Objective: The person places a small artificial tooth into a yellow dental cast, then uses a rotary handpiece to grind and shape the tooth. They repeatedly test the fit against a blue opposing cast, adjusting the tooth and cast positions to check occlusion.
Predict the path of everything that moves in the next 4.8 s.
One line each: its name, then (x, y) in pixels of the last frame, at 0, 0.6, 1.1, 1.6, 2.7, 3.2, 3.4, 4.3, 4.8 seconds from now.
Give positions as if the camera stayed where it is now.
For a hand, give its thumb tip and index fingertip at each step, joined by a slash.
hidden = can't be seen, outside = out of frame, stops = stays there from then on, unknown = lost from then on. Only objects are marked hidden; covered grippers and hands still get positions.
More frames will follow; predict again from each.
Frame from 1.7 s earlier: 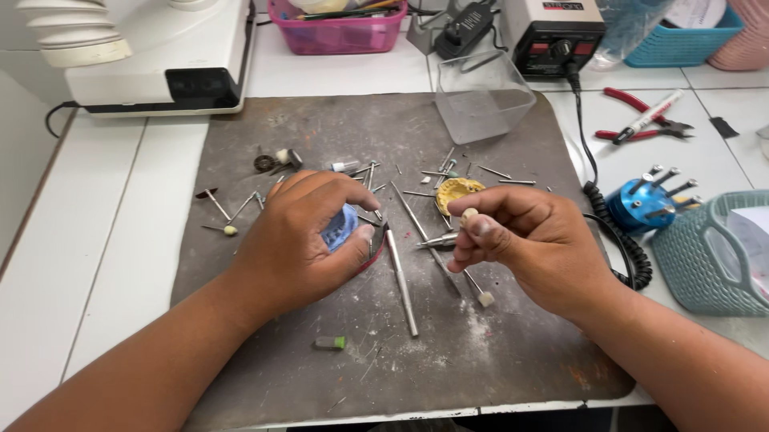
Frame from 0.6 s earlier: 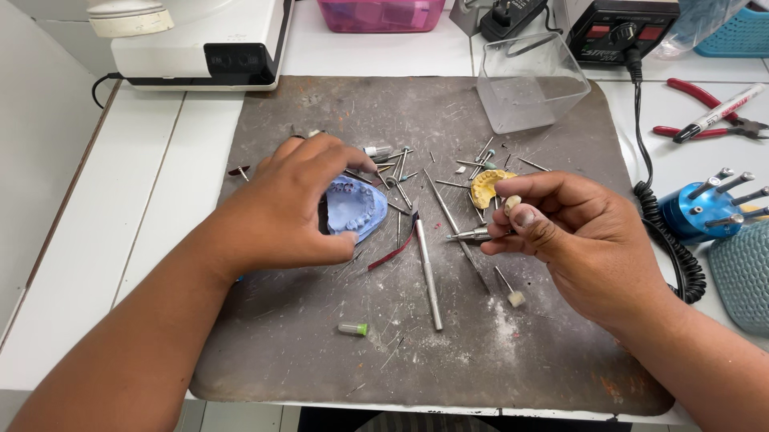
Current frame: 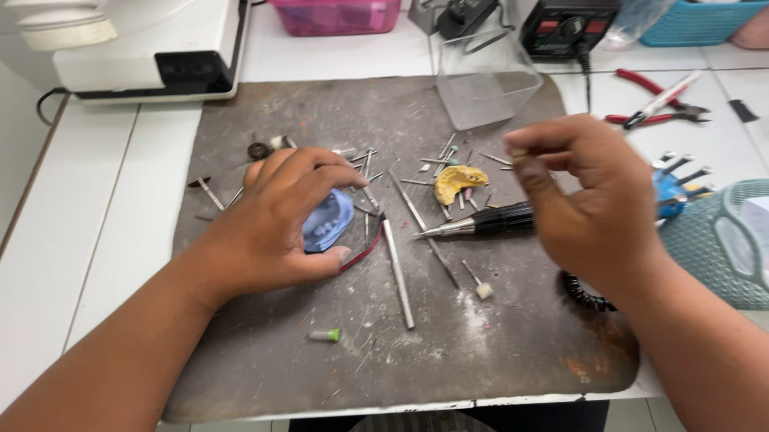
blue dental cast: (328, 221) (314, 209) stops
yellow dental cast: (458, 182) (446, 169) (384, 221) (379, 225) (398, 253) (389, 244) (377, 233) (323, 175) (321, 169)
small artificial tooth piece: (518, 154) hidden hidden (462, 197) (423, 251) (411, 236) (401, 227) (344, 171) (343, 163)
red and blue articulating paper strip: (364, 251) (364, 251) (364, 251) (364, 251) (364, 251) (364, 251) (364, 251) (364, 251) (390, 219)
left hand: (340, 258)/(358, 184) (370, 261)/(378, 212) (388, 281)/(395, 186) (366, 244)/(389, 198) (388, 285)/(412, 214) (375, 281)/(391, 204) (365, 263)/(379, 192) (280, 167)/(311, 134) (299, 185)/(314, 144)
right hand: (519, 162)/(515, 147) (466, 176)/(458, 171) (416, 226)/(406, 213) (472, 199)/(449, 186) (441, 263)/(430, 241) (454, 273)/(445, 222) (440, 284)/(433, 219) (391, 276)/(367, 253) (401, 242)/(392, 230)

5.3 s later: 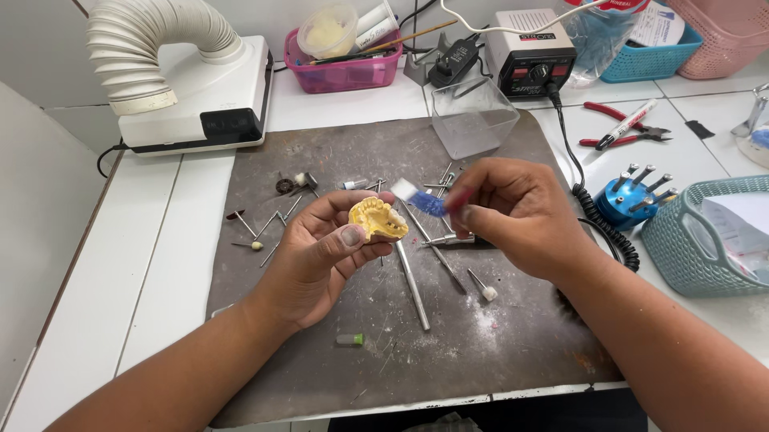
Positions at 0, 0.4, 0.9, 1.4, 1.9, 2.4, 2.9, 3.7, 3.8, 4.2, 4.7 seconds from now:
yellow dental cast: (377, 221) (392, 233) (405, 243) (396, 234) (412, 252) (414, 253) (373, 215) (385, 231) (391, 232) (387, 234) (336, 184)
small artificial tooth piece: (396, 217) (408, 229) (420, 241) (415, 233) (430, 251) (432, 251) (393, 213) hidden hidden hidden hidden
red and blue articulating paper strip: (428, 202) (434, 192) (433, 226) (441, 221) (438, 234) (450, 239) (404, 194) (393, 251) (397, 252) (402, 250) (357, 188)
left hand: (358, 229)/(375, 201) (379, 254)/(382, 214) (396, 264)/(400, 227) (381, 244)/(386, 222) (403, 275)/(405, 237) (403, 273)/(406, 242) (350, 226)/(357, 200) (357, 232)/(371, 208) (360, 234)/(374, 209) (387, 264)/(378, 217) (340, 213)/(320, 165)
right hand: (466, 213)/(455, 206) (467, 209)/(459, 187) (453, 224)/(447, 210) (458, 218)/(458, 202) (449, 236)/(445, 218) (441, 252)/(435, 235) (436, 242)/(426, 218) (403, 272)/(404, 233) (405, 272)/(407, 233) (408, 274)/(410, 238) (408, 255)/(411, 203)

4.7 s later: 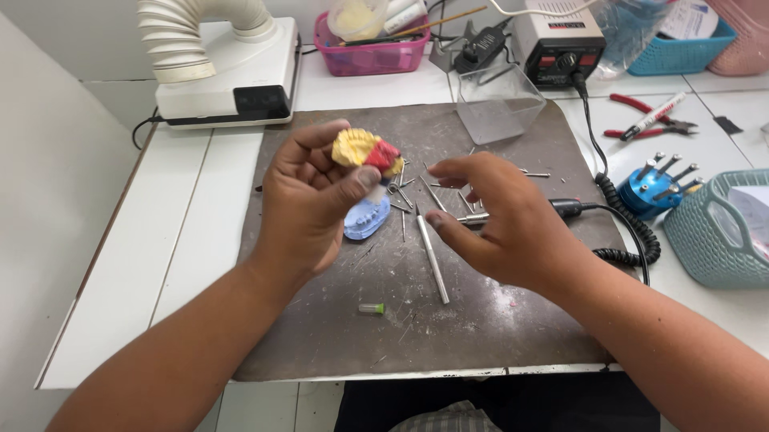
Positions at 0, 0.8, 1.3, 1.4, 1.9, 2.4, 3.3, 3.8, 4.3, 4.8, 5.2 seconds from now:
blue dental cast: (367, 217) (441, 180) (526, 132) (524, 140) (518, 177) (479, 200) (465, 218) (465, 214) (466, 219) (447, 226) (443, 219)
yellow dental cast: (363, 150) (372, 172) (402, 189) (404, 194) (427, 217) (439, 227) (440, 229) (444, 231) (452, 233) (447, 265) (441, 257)
red and blue articulating paper strip: (382, 157) (390, 189) (413, 201) (415, 207) (440, 231) (454, 234) (418, 235) (414, 247) (410, 258) (406, 270) (407, 269)
left hand: (366, 178)/(348, 131) (370, 195)/(378, 151) (401, 203)/(405, 182) (405, 208)/(409, 182) (423, 238)/(426, 194) (436, 249)/(432, 212) (433, 252)/(431, 212) (432, 254)/(433, 217) (441, 259)/(446, 227) (450, 306)/(447, 182) (456, 284)/(438, 185)
right hand: (429, 223)/(434, 172) (446, 221)/(432, 167) (548, 162)/(520, 143) (552, 165)/(512, 149) (537, 212)/(493, 171) (496, 240)/(466, 186) (487, 265)/(460, 195) (488, 259)/(457, 193) (461, 270)/(465, 195) (480, 285)/(465, 214) (461, 268)/(452, 202)

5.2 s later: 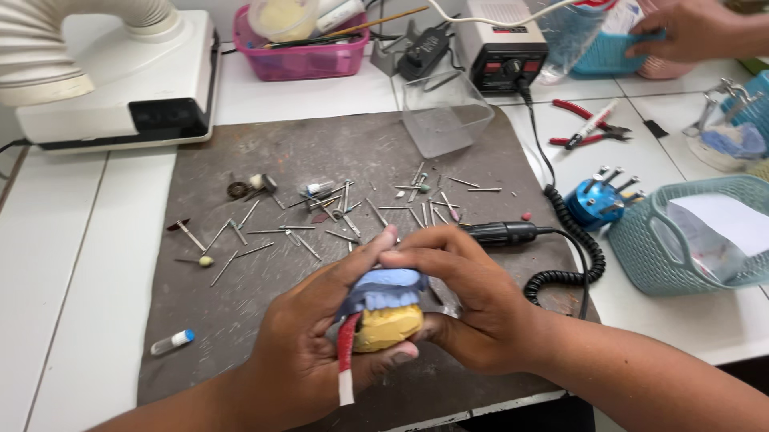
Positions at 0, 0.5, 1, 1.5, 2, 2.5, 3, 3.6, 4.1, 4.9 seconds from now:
blue dental cast: (387, 289) (348, 257) (369, 261) (385, 282) (384, 290) (383, 295) (385, 300) (386, 302) (384, 304) (374, 276)
yellow dental cast: (388, 326) (362, 286) (398, 268) (415, 275) (413, 277) (415, 281) (416, 284) (416, 287) (414, 290) (401, 265)
red and blue articulating paper strip: (347, 347) (332, 302) (395, 306) (430, 314) (432, 312) (434, 317) (435, 320) (435, 326) (433, 330) (422, 276)
left hand: (407, 359)/(380, 238) (386, 298)/(364, 240) (390, 344)/(364, 224) (368, 353)/(369, 225) (376, 361)/(374, 227) (382, 362)/(374, 229) (383, 367)/(376, 230) (383, 370)/(376, 233) (385, 369)/(382, 237) (381, 324)/(363, 225)
right hand: (412, 334)/(398, 258) (372, 339)/(378, 281) (393, 319)/(409, 265) (417, 335)/(427, 268) (419, 340)/(426, 270) (420, 342)/(426, 277) (422, 344)/(426, 278) (423, 349)/(426, 279) (421, 346)/(424, 279) (412, 310)/(410, 253)

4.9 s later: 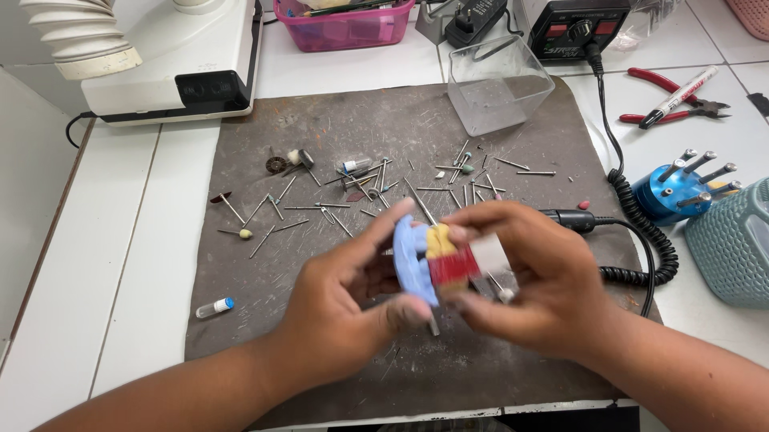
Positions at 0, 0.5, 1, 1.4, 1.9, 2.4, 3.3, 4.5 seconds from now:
blue dental cast: (412, 258) (392, 245) (359, 229) (355, 233) (387, 180) stops
yellow dental cast: (442, 248) (429, 237) (439, 217) (476, 235) (447, 264) (418, 265) (436, 281) (436, 281)
small artificial tooth piece: hidden hidden hidden hidden (444, 238) (424, 257) (408, 244) (395, 215)
red and blue articulating paper strip: (465, 262) (444, 228) (453, 216) (467, 226) hidden hidden (386, 301) (386, 301)
left hand: (419, 310)/(402, 204) (412, 268)/(388, 219) (358, 210)/(376, 189) (347, 229)/(361, 191) (403, 279)/(414, 249) (420, 281)/(416, 247) (409, 255)/(399, 240) (381, 224)/(374, 225)
right hand: (453, 297)/(453, 236) (444, 261)/(433, 229) (482, 203)/(444, 189) (489, 194)/(467, 219) (463, 221)/(430, 237) (457, 241)/(432, 235) (462, 249)/(467, 228) (516, 216)/(519, 215)

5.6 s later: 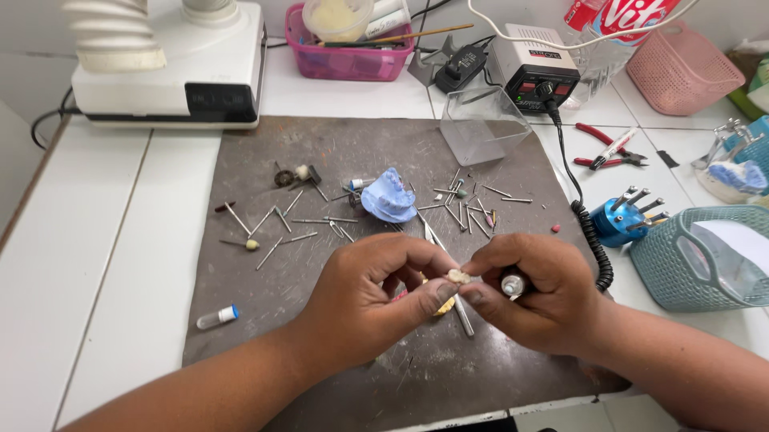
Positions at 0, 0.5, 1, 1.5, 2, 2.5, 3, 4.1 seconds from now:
small artificial tooth piece: (457, 277) (449, 284) (464, 297) stops
rotary handpiece with coiled cord: (513, 286) (515, 242) (502, 274) (497, 282) (497, 284) (496, 287) stops
left hand: (448, 295)/(446, 278) (441, 299)/(440, 281) (455, 314)/(455, 288) (455, 315)/(450, 294) stops
right hand: (468, 296)/(475, 272) (487, 266)/(495, 251) (462, 305)/(501, 277) (458, 306)/(504, 282) (459, 309)/(506, 285) stops

